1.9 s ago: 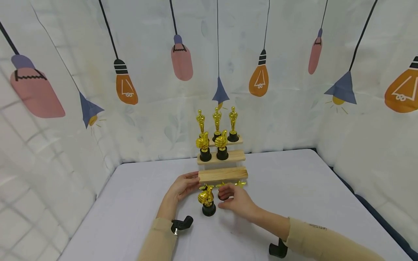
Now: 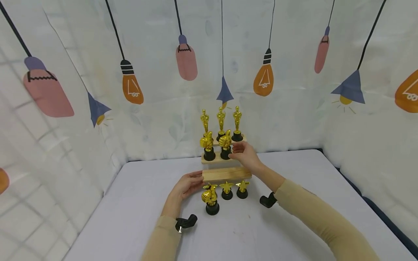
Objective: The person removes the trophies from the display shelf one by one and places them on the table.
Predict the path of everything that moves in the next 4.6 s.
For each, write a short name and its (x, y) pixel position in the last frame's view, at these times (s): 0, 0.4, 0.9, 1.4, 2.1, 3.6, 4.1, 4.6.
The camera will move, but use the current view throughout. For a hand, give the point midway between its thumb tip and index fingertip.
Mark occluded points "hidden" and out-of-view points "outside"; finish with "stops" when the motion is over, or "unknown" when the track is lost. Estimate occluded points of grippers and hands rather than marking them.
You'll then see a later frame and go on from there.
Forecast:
gold thumbs-up trophy: (225, 145) (226, 145) (225, 146) (226, 146) (227, 148) (229, 167) (231, 177) (230, 188)
right hand: (225, 151) (222, 149) (221, 150) (220, 151) (222, 152) (224, 172) (226, 182) (226, 193)

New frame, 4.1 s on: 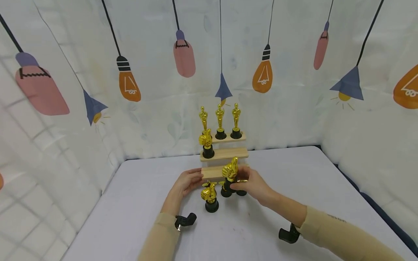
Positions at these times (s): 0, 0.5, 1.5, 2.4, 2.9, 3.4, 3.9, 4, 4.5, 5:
gold thumbs-up trophy: (230, 175) (230, 186) (228, 197) stops
right hand: (225, 180) (225, 191) (223, 202) (228, 199) (234, 185) (228, 163) (216, 153) (214, 152) (208, 148) (204, 147)

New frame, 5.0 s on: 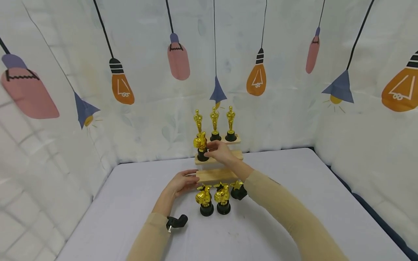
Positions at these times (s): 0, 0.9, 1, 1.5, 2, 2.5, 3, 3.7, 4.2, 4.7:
gold thumbs-up trophy: (201, 146) (201, 147) (201, 147) (203, 148) (207, 149) (212, 150) (220, 154) (231, 161) (238, 170) (243, 180)
right hand: (199, 150) (195, 151) (195, 152) (197, 152) (201, 152) (206, 154) (213, 159) (225, 166) (232, 175) (237, 185)

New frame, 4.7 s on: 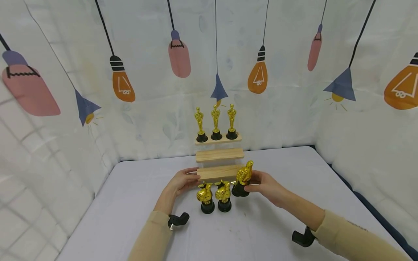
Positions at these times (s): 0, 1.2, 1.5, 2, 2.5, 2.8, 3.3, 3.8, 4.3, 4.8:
gold thumbs-up trophy: (244, 178) (241, 193) stops
right hand: (238, 183) (236, 199) (236, 200) (242, 194) (244, 177) (242, 166) (240, 148) (236, 137) (232, 129) (226, 129)

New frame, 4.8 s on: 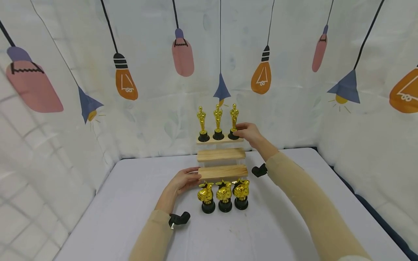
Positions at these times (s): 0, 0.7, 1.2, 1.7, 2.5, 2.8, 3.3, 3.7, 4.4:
gold human statuette trophy: (234, 122) (233, 123) (232, 124) (232, 126) (233, 136) (234, 140) (237, 147) (239, 152) (240, 163)
right hand: (228, 129) (226, 130) (226, 132) (226, 135) (227, 147) (228, 150) (230, 159) (233, 164) (232, 176)

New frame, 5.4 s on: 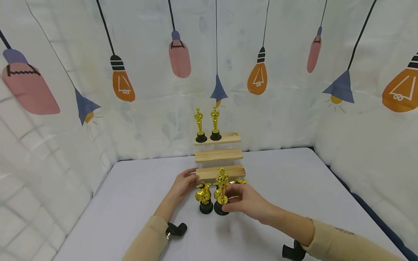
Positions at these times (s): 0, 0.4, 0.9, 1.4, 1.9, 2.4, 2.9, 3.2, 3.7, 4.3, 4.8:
gold human statuette trophy: (222, 191) (218, 201) (211, 213) (207, 216) stops
right hand: (215, 205) (211, 215) (206, 225) (201, 226) (198, 224) (199, 222) (203, 224) (211, 224) (218, 219) (224, 182) (222, 165)

